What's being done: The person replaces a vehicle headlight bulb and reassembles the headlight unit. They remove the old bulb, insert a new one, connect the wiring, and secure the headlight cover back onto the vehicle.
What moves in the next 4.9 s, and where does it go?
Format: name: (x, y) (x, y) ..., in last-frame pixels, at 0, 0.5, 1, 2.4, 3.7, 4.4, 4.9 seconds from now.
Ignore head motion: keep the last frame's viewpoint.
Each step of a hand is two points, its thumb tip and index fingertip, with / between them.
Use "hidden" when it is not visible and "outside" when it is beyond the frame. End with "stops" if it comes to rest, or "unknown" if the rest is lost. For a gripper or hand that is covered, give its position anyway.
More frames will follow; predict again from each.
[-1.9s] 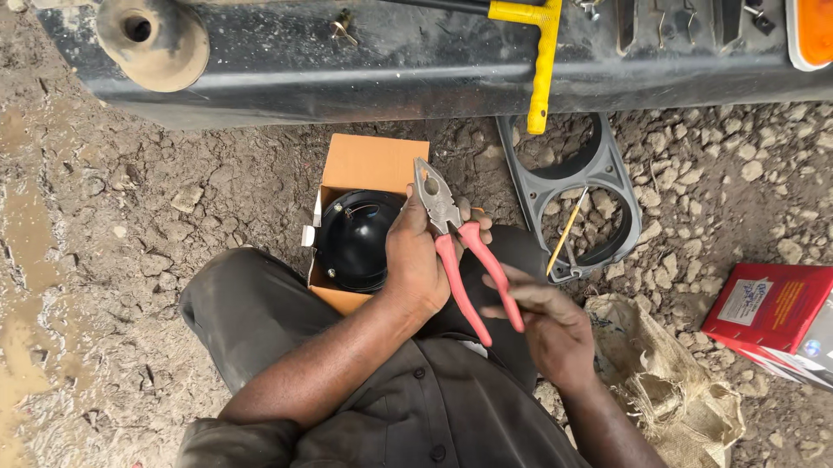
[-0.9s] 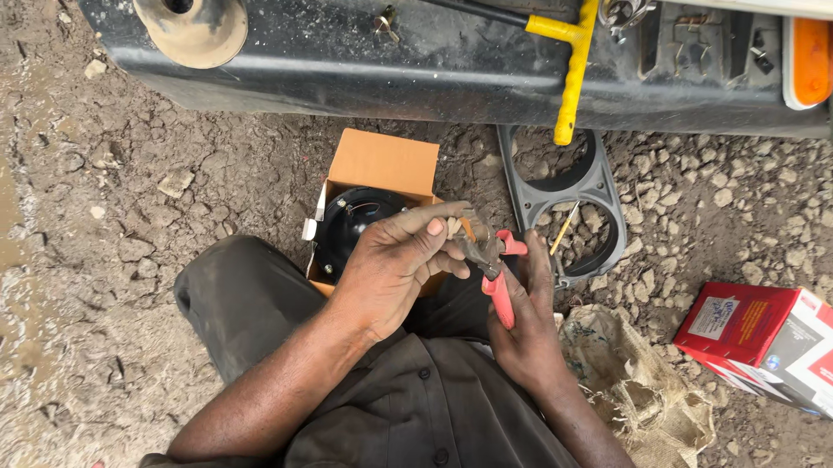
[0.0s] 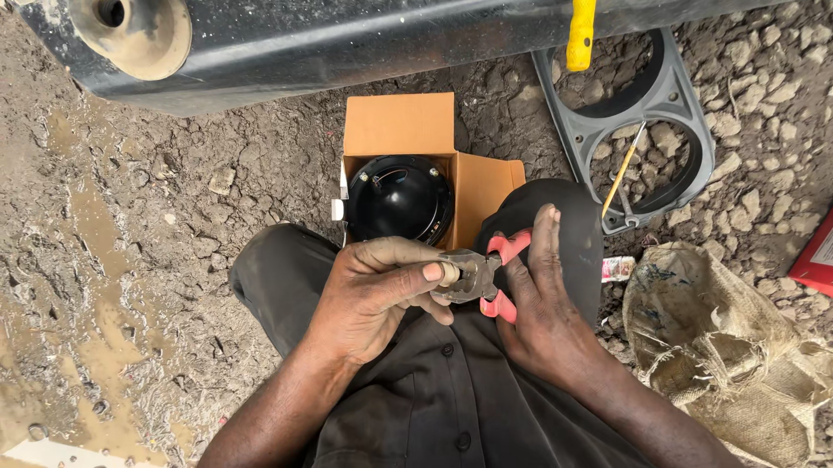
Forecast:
red-handled pliers: (492, 274) (496, 277) (496, 289) (500, 297) (495, 295) (509, 239) (473, 227)
small beige bulb-holder sleeve: (448, 273) (454, 269) (467, 294) (466, 292) (467, 296) hidden hidden
left hand: (430, 266)/(443, 260) (428, 266)/(442, 258) (450, 289)/(454, 286) (454, 306)/(466, 277) (462, 300)/(453, 289) (473, 250)/(465, 241) (424, 199)/(422, 206)
right hand: (499, 303)/(503, 233) (505, 310)/(505, 242) (502, 312)/(506, 247) (502, 318)/(507, 253) (518, 309)/(516, 267) (509, 248)/(525, 213) (480, 279)/(478, 256)

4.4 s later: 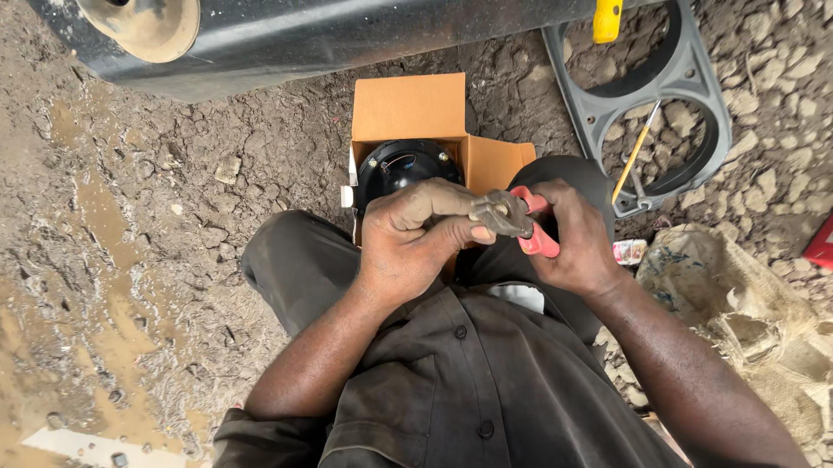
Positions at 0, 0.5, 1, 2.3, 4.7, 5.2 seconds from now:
red-handled pliers: (518, 218) (481, 208) (477, 219) (511, 209) outside outside
left hand: (483, 226)/(475, 217) (434, 177)/(432, 185) (425, 190)/(421, 209) (331, 183)/(367, 210) unknown
right hand: (518, 227)/(535, 192) (489, 259)/(487, 236) (505, 275)/(492, 245) (535, 286)/(507, 267) unknown

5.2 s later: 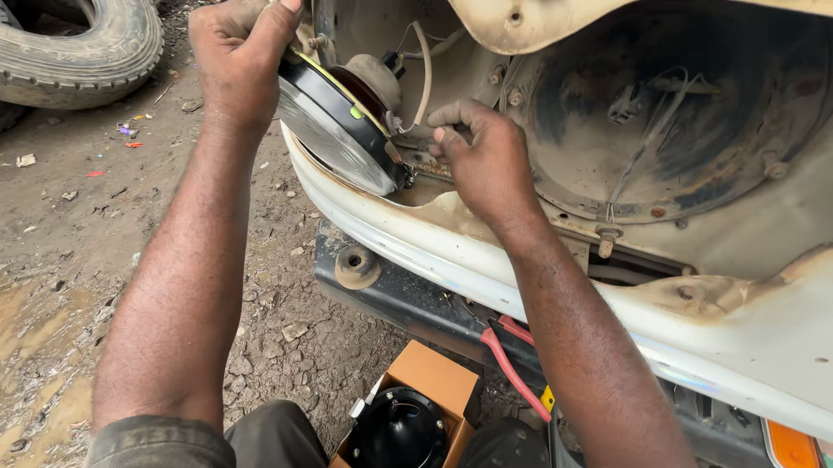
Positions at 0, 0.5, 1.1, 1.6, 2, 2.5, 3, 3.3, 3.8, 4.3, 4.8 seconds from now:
small beige bulb-holder sleeve: hidden hidden hidden (393, 70) (399, 67) (402, 102) (405, 113) stops
round headlight unit with glass lens: (341, 127) (348, 127) (354, 125) (383, 139) (372, 132) stops
beige wire with small bulb socket: (418, 117) (415, 107) (414, 66) (389, 51) (352, 18) (345, 3) (346, 4) (347, 6) (349, 5) (349, 6) (358, 11)
left hand: (287, 2)/(280, 55) (299, 4)/(286, 49) (301, 2)/(306, 47) (379, 43)/(369, 28) (353, 27)/(350, 27) (342, 12)/(342, 14) (339, 16)/(337, 17) (342, 18)/(341, 20) (341, 16)/(341, 22) (343, 18)/(342, 23) (355, 25)/(349, 27)
right hand: (434, 128)/(428, 119) (394, 129)/(399, 115) (407, 79)/(400, 59) (380, 85)/(379, 61) (399, 78)/(396, 45) (405, 117)/(402, 97) (407, 119)/(405, 109) (405, 122)/(402, 110) (406, 125)/(407, 114) (406, 120)/(408, 106) (403, 128)/(401, 105)

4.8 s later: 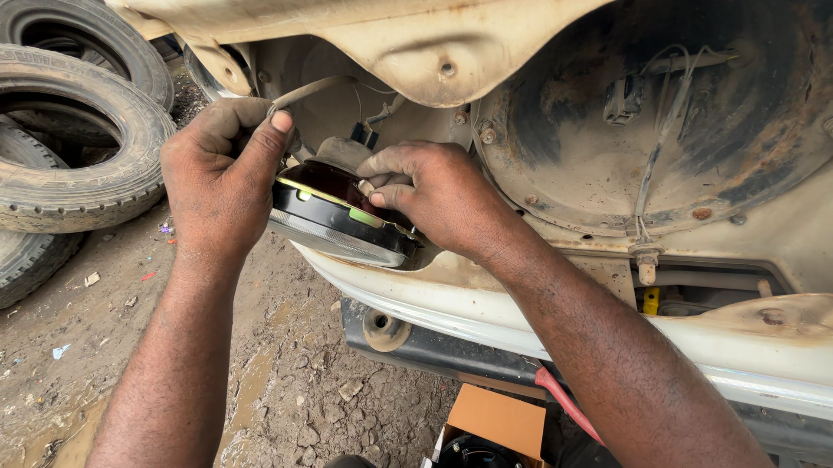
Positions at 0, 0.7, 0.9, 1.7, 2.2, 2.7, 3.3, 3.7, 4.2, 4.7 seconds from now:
round headlight unit with glass lens: (340, 212) (342, 212) (346, 213) (361, 222) (361, 223) (363, 223) (363, 223) (363, 223) (367, 224) (358, 225)
beige wire with small bulb socket: (282, 101) (302, 105) (332, 104) (386, 140) (385, 142) (383, 147) (379, 145) (383, 147) (381, 110) (377, 153)
left hand: (283, 118)/(280, 119) (309, 125)/(297, 123) (338, 133)/(323, 123) (393, 170)/(367, 159) (392, 171)/(368, 157) (386, 177)/(366, 164) (380, 164)/(353, 164) (384, 167)/(355, 165) (401, 120)/(341, 180) (366, 122)/(318, 163)
right hand: (369, 204)/(363, 176) (385, 208)/(381, 170) (384, 208)/(382, 175) (384, 205)/(391, 173) (384, 205)/(390, 171) (398, 184)/(391, 168) (390, 188)/(389, 167) (389, 189)/(391, 175) (375, 187)/(381, 170) (372, 190)/(377, 174)

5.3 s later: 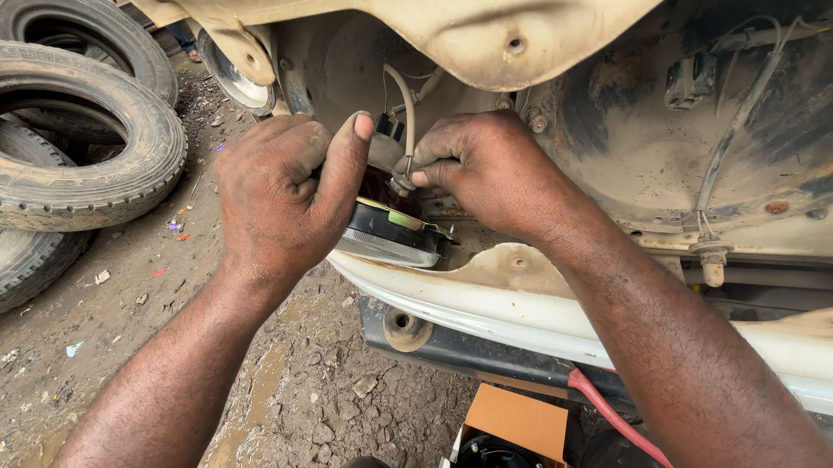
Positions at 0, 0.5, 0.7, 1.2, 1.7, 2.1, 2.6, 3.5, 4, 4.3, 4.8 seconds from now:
round headlight unit with glass lens: (383, 224) (385, 219) (379, 223) (368, 229) (376, 223) (374, 228) (367, 234) (367, 232) (369, 233) stops
beige wire with small bulb socket: (409, 153) (394, 146) (394, 143) (399, 105) (389, 68) (401, 77) (403, 99) (422, 118) (422, 112) (433, 169) (436, 123)
left hand: (361, 122)/(320, 186) (350, 116)/(308, 189) (348, 118)/(299, 188) (344, 119)/(298, 186) (347, 115)/(303, 183) (342, 117)/(297, 189) (338, 119)/(300, 184) stops
right hand: (415, 182)/(416, 172) (405, 178)/(408, 168) (400, 174)/(403, 172) (447, 174)/(415, 161) (425, 170)/(400, 155) (396, 183)/(411, 174) (417, 211)/(389, 163) (408, 207)/(396, 166) (396, 186)/(402, 150) (436, 202)/(410, 164) (454, 192)/(417, 158)

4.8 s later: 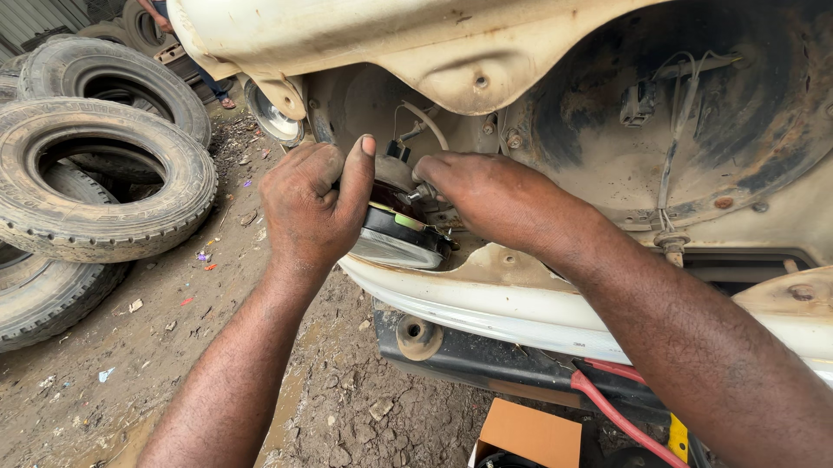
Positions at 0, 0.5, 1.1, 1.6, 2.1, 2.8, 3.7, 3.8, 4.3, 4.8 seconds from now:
round headlight unit with glass lens: (393, 225) (399, 227) (400, 229) (396, 230) (363, 240) (358, 228) (345, 188) (346, 186) (352, 173) (344, 190)
beige wire with small bulb socket: (440, 146) (424, 131) (422, 135) (420, 176) (398, 164) (398, 164) hidden hidden hidden hidden
left hand: (366, 143)/(338, 190) (365, 143)/(337, 192) (365, 146)/(335, 194) (365, 142)/(341, 194) (339, 135)/(320, 190) (342, 259)/(322, 229) (296, 222)/(295, 192) (292, 206)/(302, 195) (316, 161)/(282, 158) (284, 191)/(268, 167)
right hand: (455, 200)/(425, 174) (428, 201)/(410, 168) (439, 195)/(417, 181) (418, 198)/(413, 148) (375, 280)/(403, 185) (359, 278)/(403, 220) (371, 219)/(416, 172) (373, 214)/(417, 178) (384, 234)/(429, 195) (371, 223)/(428, 190)

